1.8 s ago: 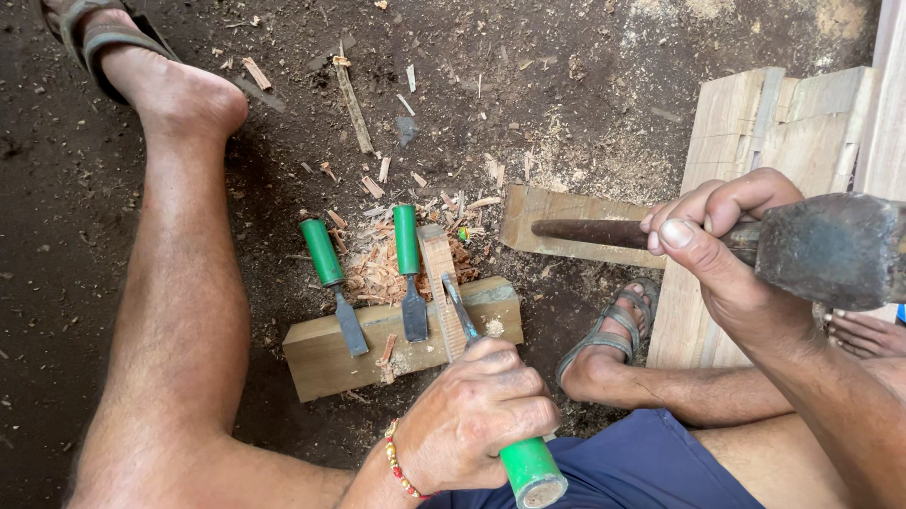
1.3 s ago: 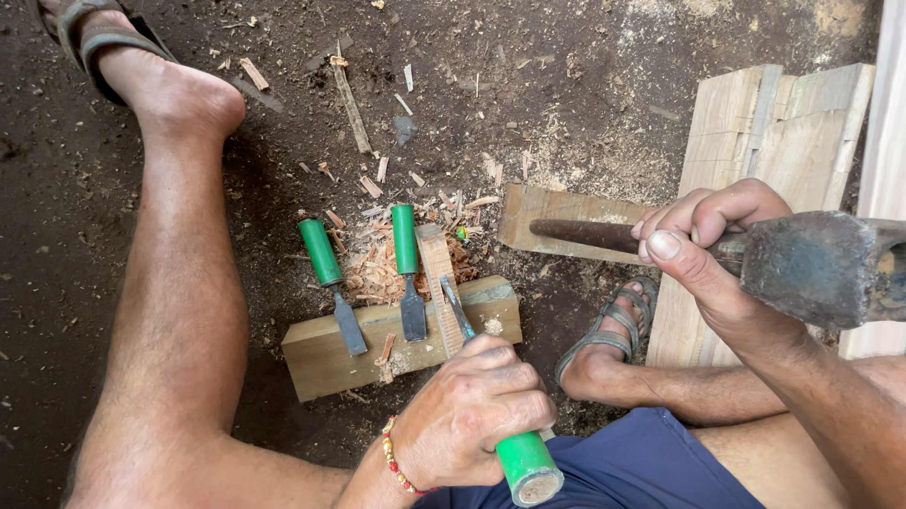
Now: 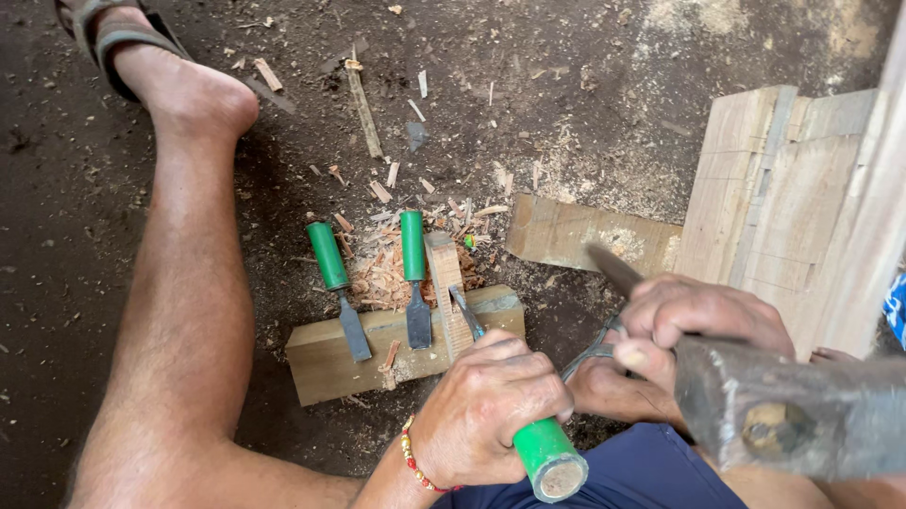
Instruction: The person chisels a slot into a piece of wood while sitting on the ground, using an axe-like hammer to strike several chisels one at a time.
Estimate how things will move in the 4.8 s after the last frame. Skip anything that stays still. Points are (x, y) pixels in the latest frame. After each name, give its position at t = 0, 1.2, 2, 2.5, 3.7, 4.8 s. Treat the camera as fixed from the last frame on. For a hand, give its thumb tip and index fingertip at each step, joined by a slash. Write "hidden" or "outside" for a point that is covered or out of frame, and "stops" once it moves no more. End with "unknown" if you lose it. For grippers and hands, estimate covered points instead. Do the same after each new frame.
axe-like hammer with dark wooden handle: (722, 375) (682, 424) outside (741, 453) (718, 435) (643, 350)
narrow chisel with green handle: (517, 396) (511, 383) (481, 353) (472, 322) (473, 305) (467, 301)
left hand: (551, 453)/(553, 420) (556, 438)/(551, 402) (521, 391)/(553, 337) (493, 358)/(515, 329) (515, 349)/(532, 299) (491, 329)/(504, 307)
right hand: (620, 351)/(654, 346) (632, 430)/(635, 407) outside (634, 459)/(637, 446) (622, 422)/(603, 412) (585, 342)/(573, 343)

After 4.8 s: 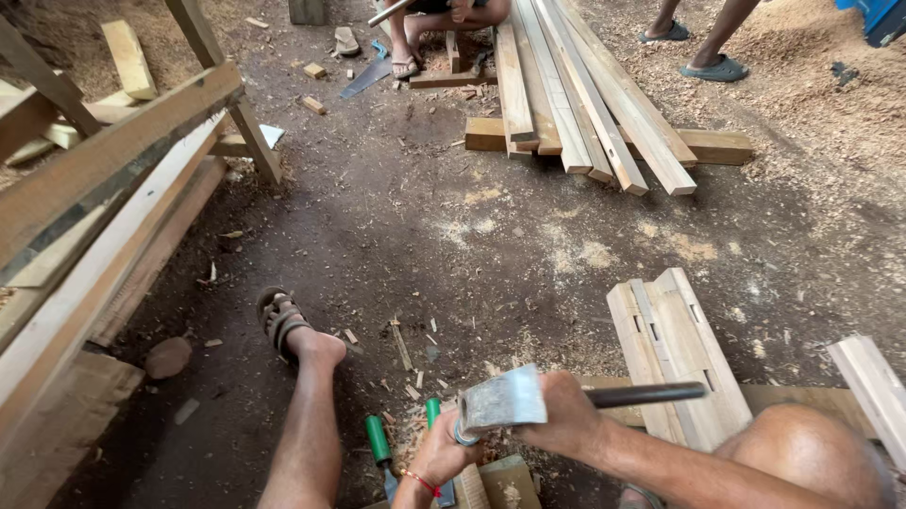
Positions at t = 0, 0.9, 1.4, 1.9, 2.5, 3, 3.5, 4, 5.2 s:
axe-like hammer with dark wooden handle: (538, 402) (574, 372) (569, 341) (566, 335) (561, 339) (528, 346) (461, 409) (472, 405) (498, 412)
narrow chisel with green handle: (462, 431) (463, 433) (389, 402) (386, 433) (390, 432) (394, 433) (425, 401) hidden hidden
left hand: (481, 451)/(488, 434) (497, 430)/(481, 417) (417, 398)/(391, 387) (395, 442)/(371, 426) (401, 445)/(378, 427) (418, 442)/(397, 429) (434, 428)/(404, 393) (451, 436)/(428, 403) (471, 428)/(462, 406)
right hand: (505, 402)/(499, 404) (526, 379)/(541, 379) (522, 353)/(538, 347) (522, 349)/(537, 343) (519, 350)/(534, 345) (478, 378)/(494, 369) (464, 423)/(442, 396) (473, 420)/(455, 400) (487, 416)/(492, 412)

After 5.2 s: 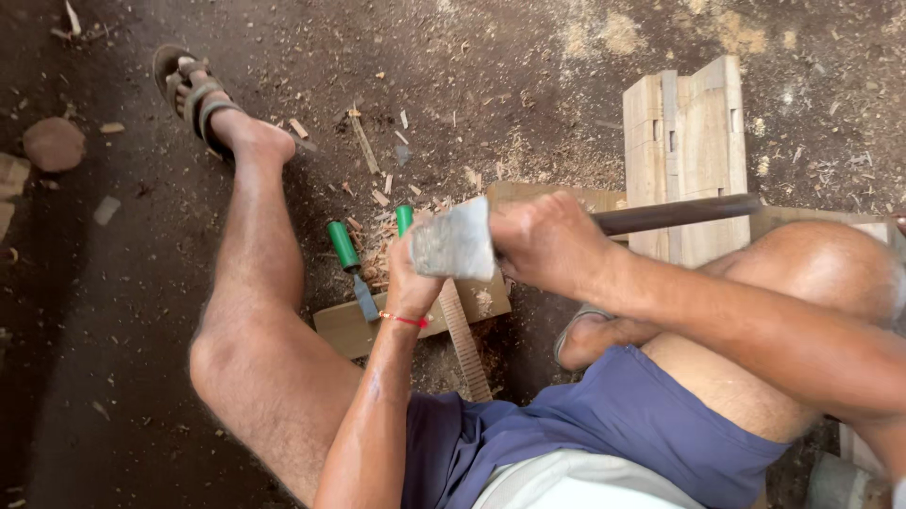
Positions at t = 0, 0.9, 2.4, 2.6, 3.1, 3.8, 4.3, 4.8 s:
axe-like hammer with dark wooden handle: (503, 235) (604, 211) (667, 150) (666, 151) (661, 152) (639, 181) (574, 218) (561, 221)
narrow chisel with green handle: hidden (432, 224) (535, 177) (535, 177) (536, 178) (510, 190) (469, 212) (452, 227)
left hand: (463, 247)/(453, 223) (468, 233)/(451, 234) (532, 216)/(550, 182) (531, 217)/(552, 182) (531, 221)/(553, 184) (504, 233)/(531, 196) (483, 253)/(499, 207) (465, 260)/(485, 225)
right hand: (489, 238)/(496, 234) (535, 212)/(551, 212) (600, 156)/(608, 150) (598, 159)/(606, 151) (592, 162)/(600, 154) (576, 202)/(585, 187) (530, 241)/(530, 206) (515, 243)/(522, 212)

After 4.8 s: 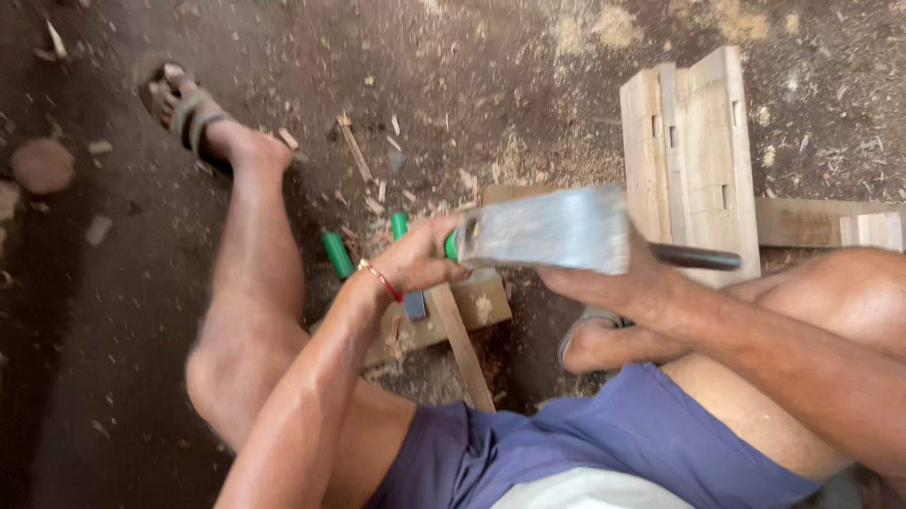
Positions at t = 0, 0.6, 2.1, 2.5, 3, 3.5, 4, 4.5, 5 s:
axe-like hammer with dark wooden handle: (573, 235) (596, 280) (658, 149) (658, 145) (658, 145) (658, 138) (662, 142) (670, 136) (671, 130)
narrow chisel with green handle: (452, 246) (449, 245) (461, 189) (474, 161) stops
wide chisel with green handle: (406, 263) (406, 263) (406, 263) (406, 263) (406, 263) (420, 241) (401, 158) (456, 200) (463, 212)
narrow wooden strip with a slot: (452, 320) (452, 320) (452, 320) (461, 299) stops
left hand: (470, 272)/(490, 233) (470, 273)/(477, 241) (470, 136)/(439, 127) (454, 248)/(431, 242) (391, 209)/(379, 194) (427, 245)/(403, 229) (415, 163)/(384, 127) (478, 216)/(478, 180) (478, 233)/(493, 194)
right hand: (523, 258)/(530, 225) (513, 269)/(532, 241) (588, 155)/(615, 152) (589, 153)/(614, 147) (591, 152)/(615, 148) (589, 150)/(614, 143) (594, 153)/(618, 147) (600, 144)/(625, 140) (601, 141)/(629, 134)

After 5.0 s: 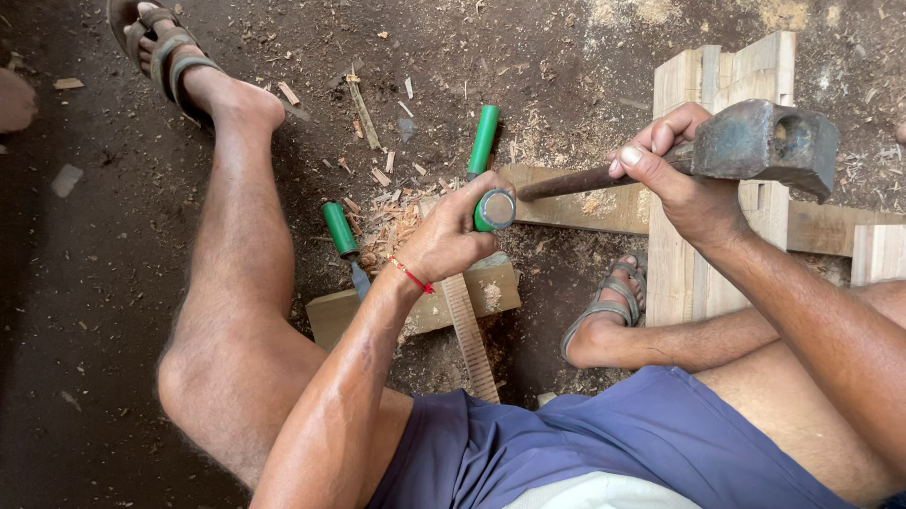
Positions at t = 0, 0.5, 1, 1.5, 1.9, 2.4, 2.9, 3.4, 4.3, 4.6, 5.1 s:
axe-like hammer with dark wooden handle: (708, 148) (710, 147) (710, 147) (710, 147) (711, 148) (702, 157) (628, 186) (584, 220) (554, 221) (655, 202) (653, 138)
wide chisel with green handle: (481, 219) (477, 230) (473, 228) (474, 231) (472, 232) (470, 231) (467, 236) (463, 234) (448, 230) (468, 211) (481, 221)
left hand: (490, 240)/(509, 200) (486, 256)/(515, 221) (488, 254)/(512, 214) (483, 257)/(516, 221) (483, 256)/(514, 221) (482, 256)/(509, 219) (477, 258)/(507, 225) (472, 257)/(509, 215) (482, 255)/(499, 213) (488, 238)/(503, 205) (492, 251)/(509, 223)
right hand: (631, 153)/(661, 148) (631, 153)/(661, 149) (631, 154)/(661, 149) (631, 152)/(661, 147) (632, 154)/(663, 149) (622, 163)/(649, 156) (560, 231)/(563, 201) (533, 230)/(509, 225) (514, 242)/(500, 225) (546, 214)/(580, 183) (576, 192)/(598, 211)

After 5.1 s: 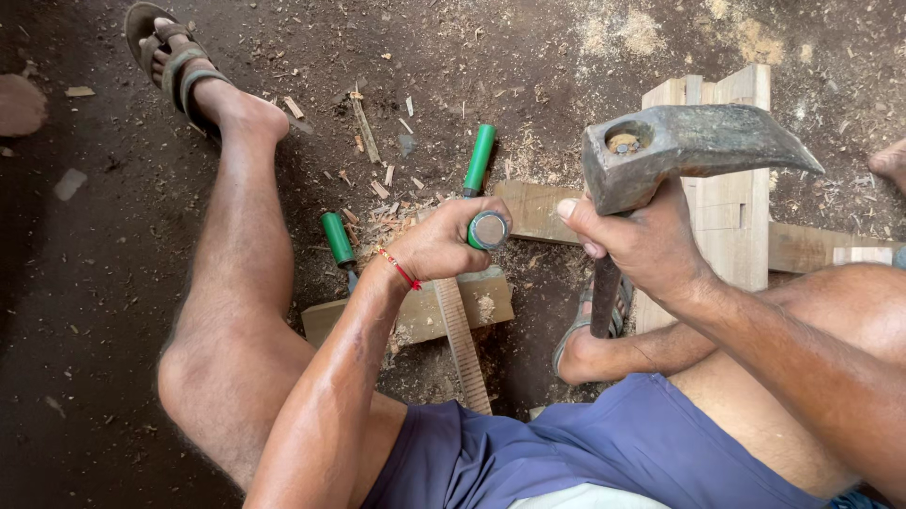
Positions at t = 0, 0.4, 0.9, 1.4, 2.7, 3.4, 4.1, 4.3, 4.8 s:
axe-like hammer with dark wooden handle: (637, 163) (626, 170) (598, 179) (557, 237) (635, 236) (642, 164) (597, 193) (578, 234) (557, 247)
wide chisel with green handle: (477, 233) (475, 234) (475, 234) (457, 244) (432, 215) (476, 238) (480, 248) (470, 251) (458, 248)
left hand: (485, 264)/(502, 238) (482, 264)/(497, 240) (485, 260)/(496, 240) (496, 261)/(502, 233) (454, 244)/(456, 224) (485, 264)/(497, 237) (485, 273)/(502, 248) (484, 276)/(500, 249) (493, 270)/(493, 250)
right hand: (566, 209)/(586, 227) (558, 215)/(579, 229) (543, 221)/(546, 192) (512, 249)/(500, 223) (535, 225)/(566, 190) (575, 204)/(586, 180) (536, 225)/(544, 204) (510, 243)/(510, 223) (513, 275)/(498, 252)

